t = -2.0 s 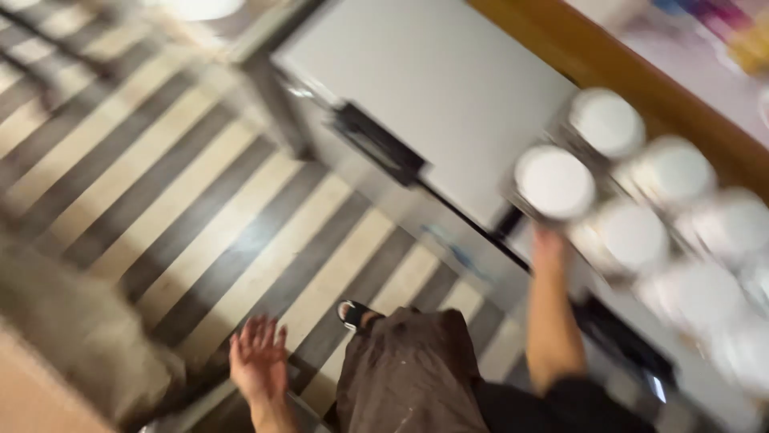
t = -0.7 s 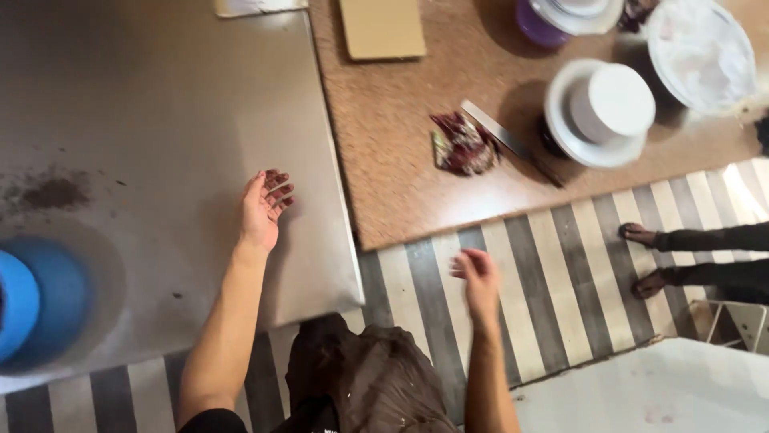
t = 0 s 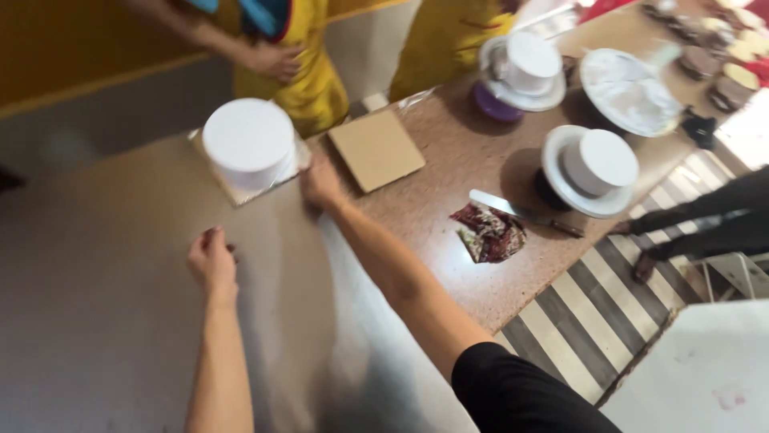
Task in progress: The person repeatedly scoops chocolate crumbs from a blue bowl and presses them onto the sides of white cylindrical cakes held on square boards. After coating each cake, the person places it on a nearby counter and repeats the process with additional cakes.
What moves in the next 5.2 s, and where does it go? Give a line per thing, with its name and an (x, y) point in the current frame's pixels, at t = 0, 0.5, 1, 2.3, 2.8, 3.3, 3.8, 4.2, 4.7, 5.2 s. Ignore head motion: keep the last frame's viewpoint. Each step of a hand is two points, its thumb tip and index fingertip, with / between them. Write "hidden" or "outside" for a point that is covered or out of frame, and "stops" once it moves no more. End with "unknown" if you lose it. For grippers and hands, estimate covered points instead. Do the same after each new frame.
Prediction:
white round cake on square foil board: (250, 147) (258, 149) (307, 295) outside outside outside outside outside outside outside
left hand: (219, 229)/(221, 231) (243, 204)/(238, 209) (283, 346)/(274, 352) outside outside outside outside outside outside outside
right hand: (299, 169)/(310, 152) (309, 173)/(319, 156) (356, 305)/(364, 286) outside outside outside outside outside outside outside

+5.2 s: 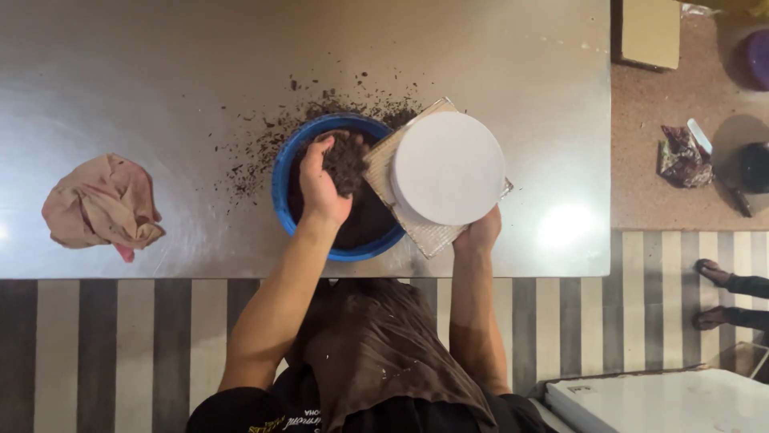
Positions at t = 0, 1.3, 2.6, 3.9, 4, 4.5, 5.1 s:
white round cake on square foil board: (445, 170) (421, 132) (457, 186) (441, 155) (443, 154) (434, 137) (411, 137)
left hand: (324, 141)/(340, 136) (324, 162)/(330, 120) (367, 224)/(349, 185) (375, 189)/(356, 144) (367, 180)/(350, 140) (338, 174)/(343, 137) (325, 143)/(357, 129)
right hand: (483, 189)/(475, 170) (495, 136)/(466, 116) (499, 193)/(482, 176) (495, 186)/(475, 161) (498, 181)/(477, 153) (513, 138)/(484, 113) (463, 163)/(447, 143)

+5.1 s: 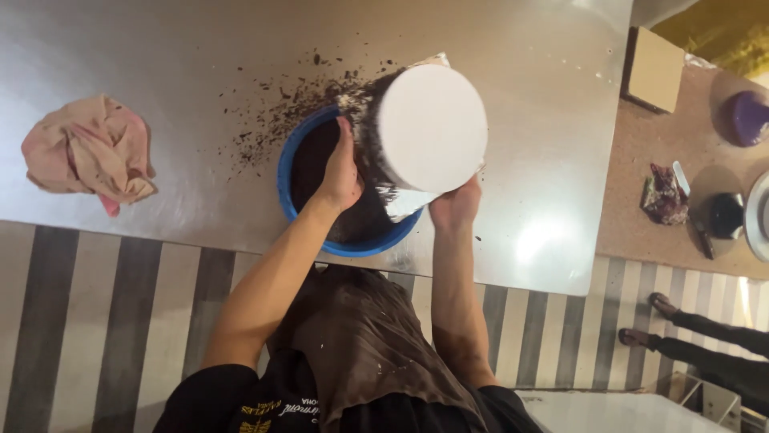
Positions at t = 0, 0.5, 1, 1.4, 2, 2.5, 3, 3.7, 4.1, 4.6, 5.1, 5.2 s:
white round cake on square foil board: (425, 130) (409, 186) (434, 165) (442, 165) (442, 161) (455, 168) (446, 180) (440, 160) (448, 148) (451, 137) (424, 142) (415, 149)
left hand: (339, 122)/(372, 113) (359, 123)/(388, 144) (346, 197)/(356, 147) (345, 181)/(348, 139) (319, 187)/(325, 150) (344, 156)/(335, 150) (307, 110)/(339, 111) (368, 153)/(371, 111) (355, 163)/(355, 133) (346, 175)/(351, 132) (338, 139)/(373, 126) (328, 128)/(372, 121)
right hand: (471, 163)/(457, 141) (480, 163)/(450, 163) (504, 185)/(477, 172) (508, 195)/(485, 181) (506, 193)/(484, 182) (503, 197)/(491, 179) (483, 195)/(471, 175) (475, 183)/(463, 159) (500, 173)/(485, 145) (518, 149)/(500, 122) (464, 173)/(454, 149) (468, 185)/(451, 160)

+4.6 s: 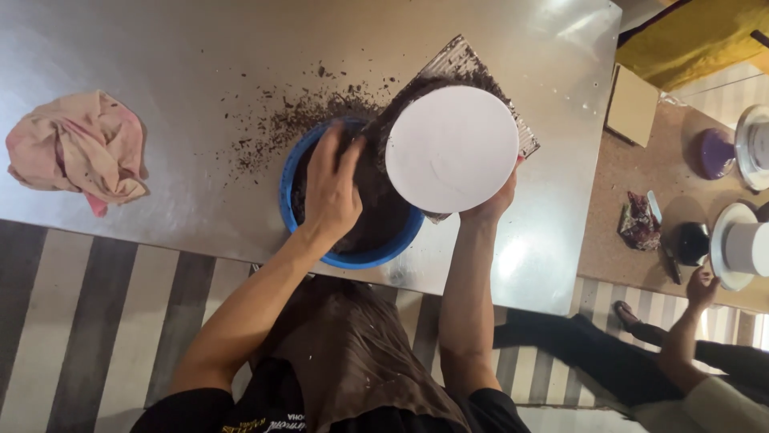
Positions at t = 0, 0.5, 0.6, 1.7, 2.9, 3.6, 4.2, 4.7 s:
white round cake on square foil board: (451, 147) (425, 150) (416, 157) (475, 190) (455, 155) (456, 134) (414, 189) (473, 168)
left hand: (347, 180)/(357, 137) (341, 143)/(376, 132) (331, 132)/(374, 127) (365, 162)/(359, 168) (365, 166)/(359, 138) (356, 161)/(351, 128) (351, 134)/(381, 146) (364, 224)/(361, 183)
right hand: (516, 161)/(499, 134) (462, 182)/(452, 159) (467, 194)/(450, 169) (512, 202)/(502, 182) (496, 184)/(485, 156) (515, 155)/(493, 128) (475, 180)/(450, 170) (516, 181)/(504, 159)

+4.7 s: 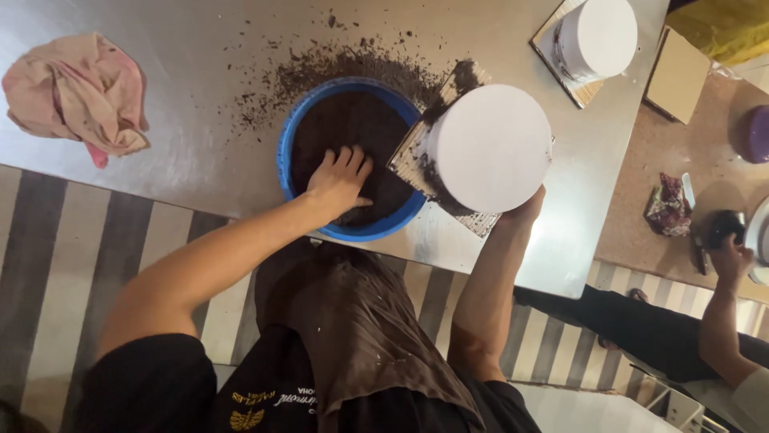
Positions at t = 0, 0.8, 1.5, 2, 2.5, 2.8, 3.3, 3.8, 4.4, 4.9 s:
white round cake on square foil board: (487, 149) (481, 168) (482, 147) (469, 124) (451, 100) (387, 106) (347, 85) (333, 84) (370, 108) (337, 80)
left hand: (369, 201)/(369, 158) (421, 80)/(457, 79) (385, 156)/(382, 123) (361, 171)/(371, 132) (350, 119)/(361, 104) (294, 84)/(341, 80) (244, 37)/(286, 28) (236, 38)/(281, 32) (267, 75)/(334, 86) (238, 39)/(289, 28)
right hand: (532, 165)/(521, 141) (524, 184)/(516, 156) (523, 176)/(515, 141) (534, 139)/(516, 110) (501, 139)/(483, 113) (471, 149)/(459, 127) (414, 145)/(427, 122) (405, 149)/(409, 127) (438, 105)/(406, 97) (409, 148)/(418, 133)

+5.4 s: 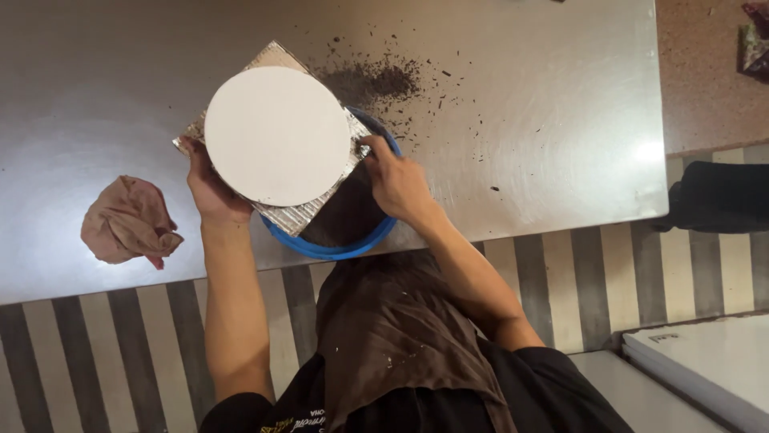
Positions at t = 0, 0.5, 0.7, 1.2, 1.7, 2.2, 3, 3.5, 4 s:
white round cake on square foil board: (276, 137) (294, 166) (319, 165) (295, 136) (291, 137) (291, 156) (298, 134) (292, 135) (288, 133)
left hand: (185, 140)/(219, 113) (217, 143)/(249, 130) (229, 152)/(267, 135) (207, 165)/(236, 131) (200, 156)/(228, 124) (206, 157)/(237, 131) (229, 169)/(257, 137) (215, 166)/(242, 135) (214, 168)/(240, 137)
right hand: (373, 160)/(373, 138) (376, 109)/(356, 119) (374, 107)/(355, 126) (391, 139)/(406, 117) (380, 152)/(379, 129) (389, 117)/(384, 107) (404, 131)/(412, 116) (382, 148)/(379, 124) (365, 161)/(378, 133)

